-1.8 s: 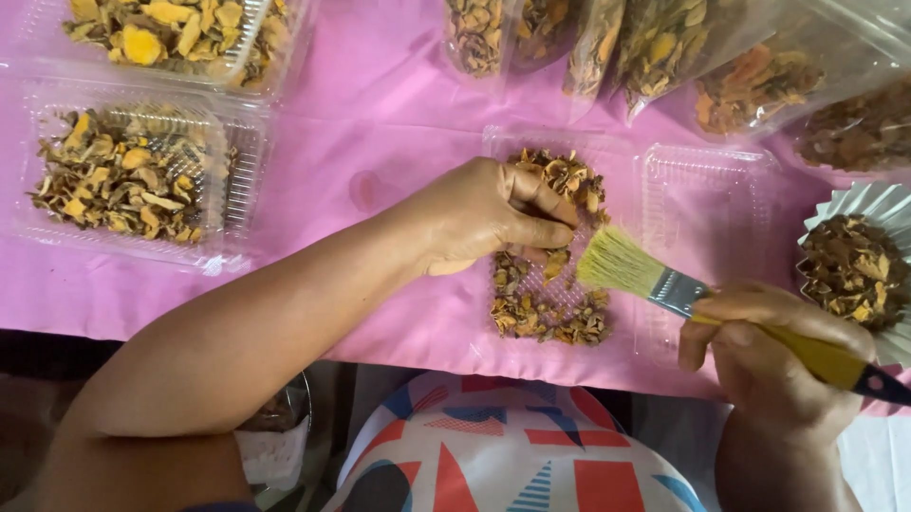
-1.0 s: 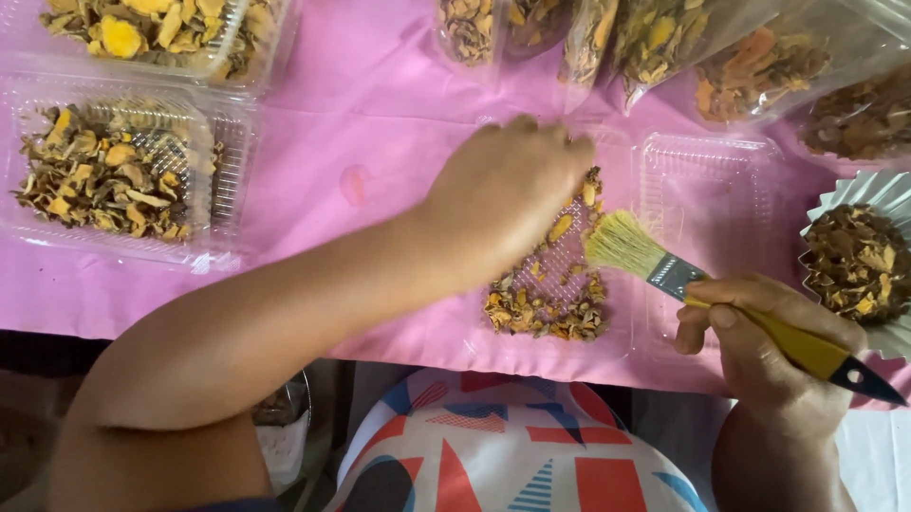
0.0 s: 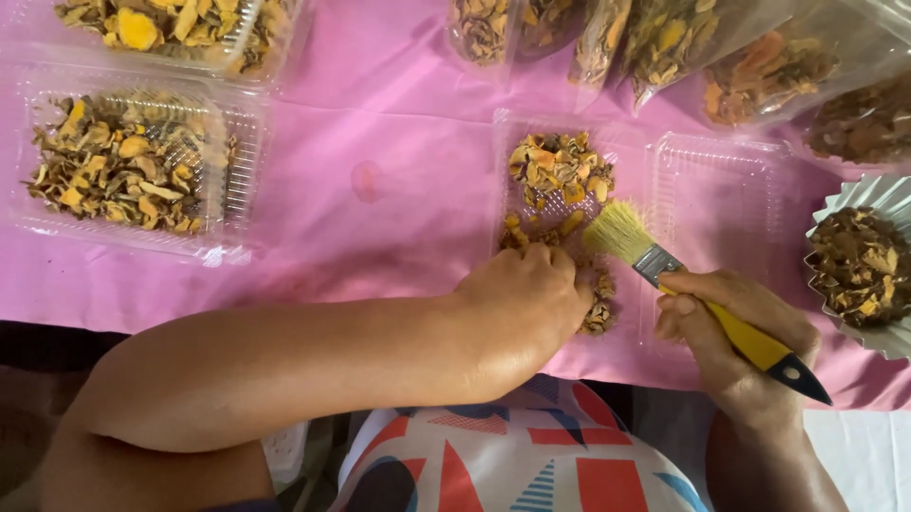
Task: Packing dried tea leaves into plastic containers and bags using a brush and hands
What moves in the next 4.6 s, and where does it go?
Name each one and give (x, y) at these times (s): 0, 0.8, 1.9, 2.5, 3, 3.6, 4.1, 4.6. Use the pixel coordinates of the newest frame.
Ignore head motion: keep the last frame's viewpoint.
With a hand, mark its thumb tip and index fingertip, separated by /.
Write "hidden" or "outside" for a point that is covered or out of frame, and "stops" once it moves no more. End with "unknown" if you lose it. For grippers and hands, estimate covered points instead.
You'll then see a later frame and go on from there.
yellow-handled paintbrush: (707, 300) (732, 306) (778, 291) (787, 295) (780, 294) (778, 285) (740, 349) (739, 322)
left hand: (500, 332)/(547, 316) (532, 312)/(539, 339) (599, 166)/(612, 160) (600, 279)/(576, 296) (566, 320)/(590, 330) (564, 344)/(559, 351) (579, 305)/(611, 282) (560, 244)/(580, 227)
right hand: (683, 293)/(665, 278) (708, 297)/(690, 286) (760, 300)/(744, 266) (779, 305)/(759, 269) (758, 299)/(745, 268) (767, 288)/(747, 261) (727, 353)/(713, 358) (723, 331)/(694, 305)

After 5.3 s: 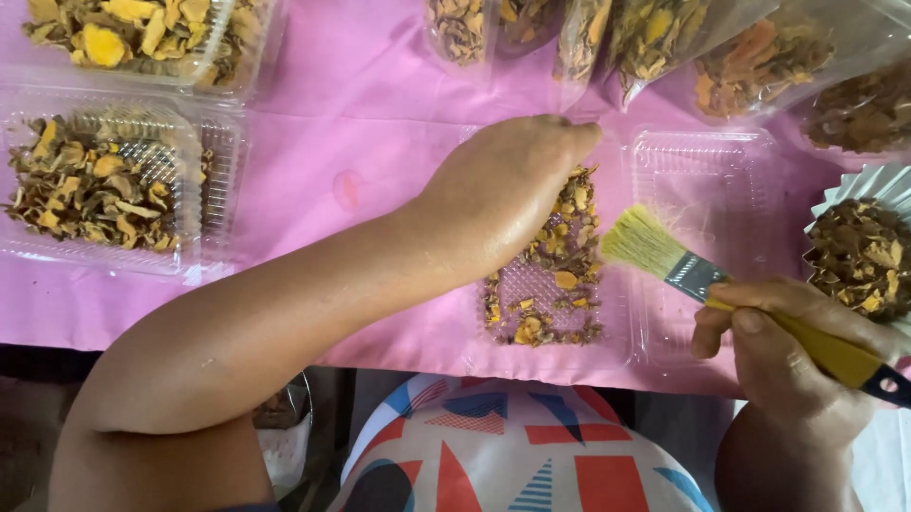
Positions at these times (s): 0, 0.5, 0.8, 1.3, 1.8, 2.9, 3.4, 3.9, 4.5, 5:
yellow-handled paintbrush: (754, 306) (745, 320) (727, 328) (693, 315) (690, 307) (743, 345) (719, 322) (722, 317) (690, 311) (688, 309)
left hand: (519, 179)/(586, 152) (527, 161)/(577, 134) (486, 221)/(509, 208) (544, 345)/(583, 336) (525, 363)/(540, 380) (566, 273)/(585, 233) (569, 230)/(585, 201) (530, 177)/(531, 208) (494, 319)/(488, 324) (495, 351)/(511, 365)
right hand: (742, 316)/(725, 285) (726, 322)/(699, 293) (710, 339)/(702, 291) (657, 314)/(660, 284) (654, 306)/(660, 277) (734, 350)/(756, 318) (690, 326)/(684, 296) (691, 313)/(695, 284) (659, 307)/(665, 280) (655, 305)/(660, 278)

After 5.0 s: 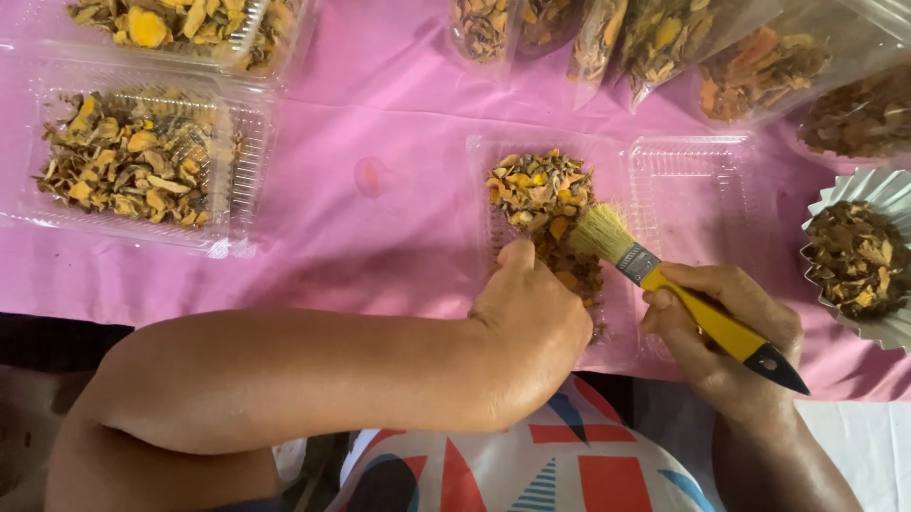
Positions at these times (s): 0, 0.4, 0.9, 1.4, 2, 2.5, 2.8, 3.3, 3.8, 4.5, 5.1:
yellow-handled paintbrush: (689, 299) (747, 329) (705, 292) (737, 299) (720, 320) (628, 252) (562, 255) (630, 209) (651, 292) (698, 322) (654, 345)
left hand: (502, 339)/(517, 353) (578, 258)/(573, 258) (588, 210)/(584, 208) (500, 185)/(526, 217) (481, 171)/(525, 124) (485, 142)/(491, 174) (495, 144)/(505, 163) (496, 149)/(510, 162) (497, 153)/(500, 183) (505, 163)/(502, 187) (505, 161)/(498, 182)
right hand: (658, 295)/(663, 269) (737, 345)/(744, 305) (679, 290)/(681, 273) (715, 299)/(718, 275) (663, 326)/(667, 338) (579, 257)/(579, 277) (519, 256)/(569, 309) (581, 203)/(597, 256) (613, 330)/(586, 313) (664, 332)/(634, 309) (608, 378)/(566, 350)

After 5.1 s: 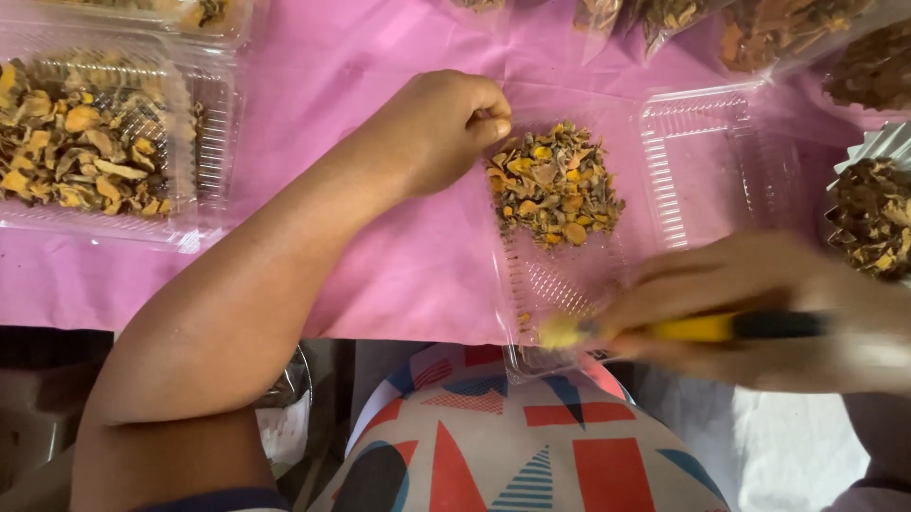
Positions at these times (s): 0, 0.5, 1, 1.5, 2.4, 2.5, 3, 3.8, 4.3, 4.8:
yellow-handled paintbrush: (680, 329) (673, 223) (750, 272) (700, 283) (566, 222) (554, 218) (547, 255) (805, 232) (719, 271) (757, 207)
open clear clamshell container with dried pieces: (648, 225) (648, 225) (650, 229) (647, 230) (558, 222) (554, 231) (523, 264) (607, 201) (535, 180) (539, 154)
left hand: (503, 124)/(496, 149) (505, 123)/(482, 150) (504, 130)/(487, 156) (505, 131)/(489, 154) (335, 237)/(396, 210) (295, 284)/(386, 217) (428, 377)/(506, 364) (614, 352)/(627, 322) (553, 315)/(572, 296) (557, 283)/(579, 258)
right hand: (628, 365)/(582, 337) (606, 226)/(590, 214) (701, 289)/(669, 272) (662, 310)/(630, 292) (612, 305)/(535, 229) (566, 317)/(528, 237) (594, 252)/(526, 265) (761, 248)/(752, 193) (679, 286)/(657, 234) (735, 257)/(721, 203)

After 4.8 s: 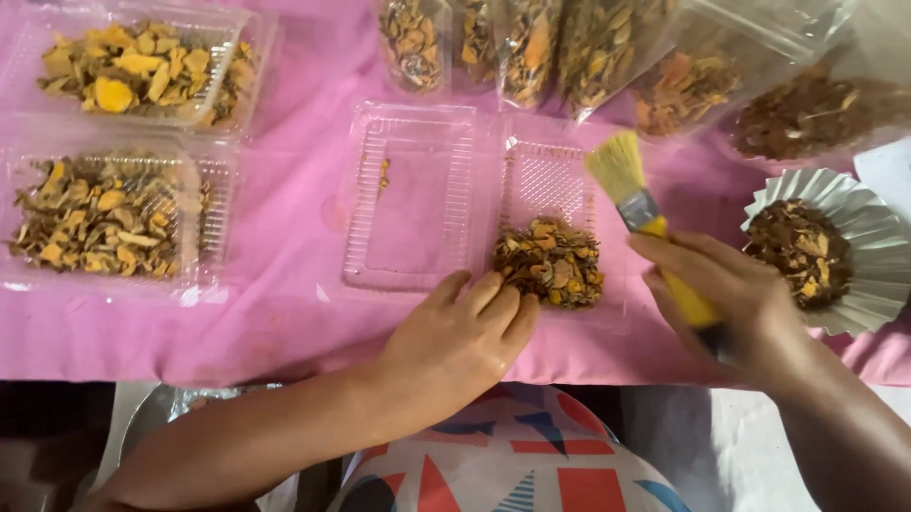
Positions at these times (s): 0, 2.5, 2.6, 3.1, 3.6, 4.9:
small clear zip bag: hidden hidden hidden (532, 132) (590, 167) (630, 248)
left hand: (508, 323)/(526, 300) (487, 268)/(508, 237) (526, 276)/(534, 200) (574, 241)/(503, 13) (619, 244)/(588, 64) (615, 384)/(628, 120)
right hand: (661, 293)/(637, 247) (818, 235)/(826, 188) (783, 240)/(790, 195) (604, 257)/(588, 253) (619, 191)/(612, 204) (673, 246)/(630, 257)

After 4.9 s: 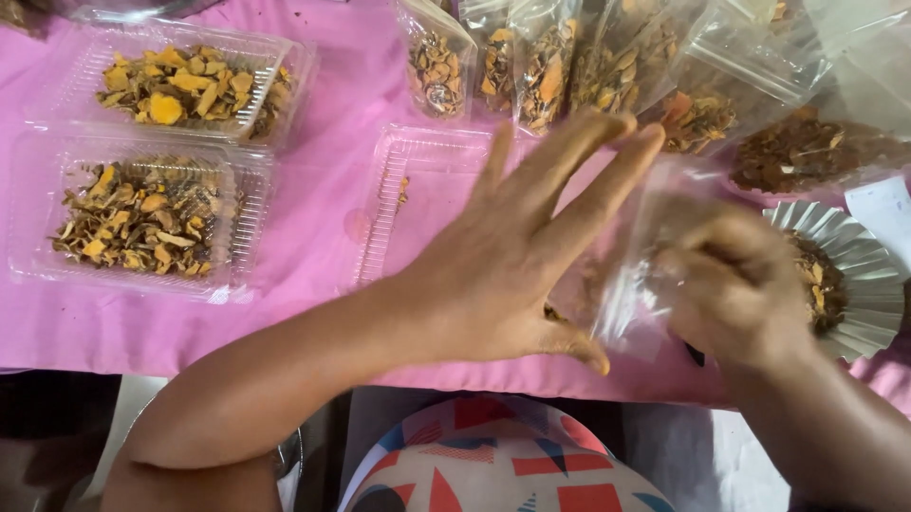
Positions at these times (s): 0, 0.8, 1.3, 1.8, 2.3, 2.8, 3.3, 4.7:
small clear zip bag: (633, 256) (618, 230) (635, 240) (611, 259) (629, 259) (577, 289) (568, 259) (510, 270)
left hand: (617, 389)/(633, 138) (545, 279)/(522, 305) (559, 303)/(552, 326) (520, 302)/(535, 328) (556, 331)/(625, 145) (545, 377)/(587, 179) (548, 380)/(566, 149) (531, 329)/(542, 234)
right hand: (673, 255)/(634, 264) (637, 258)/(662, 290) (633, 312)/(626, 327) (632, 303)/(611, 303) (644, 343)/(625, 353) (644, 320)/(564, 316) (620, 303)/(561, 293) (577, 308)/(540, 297)

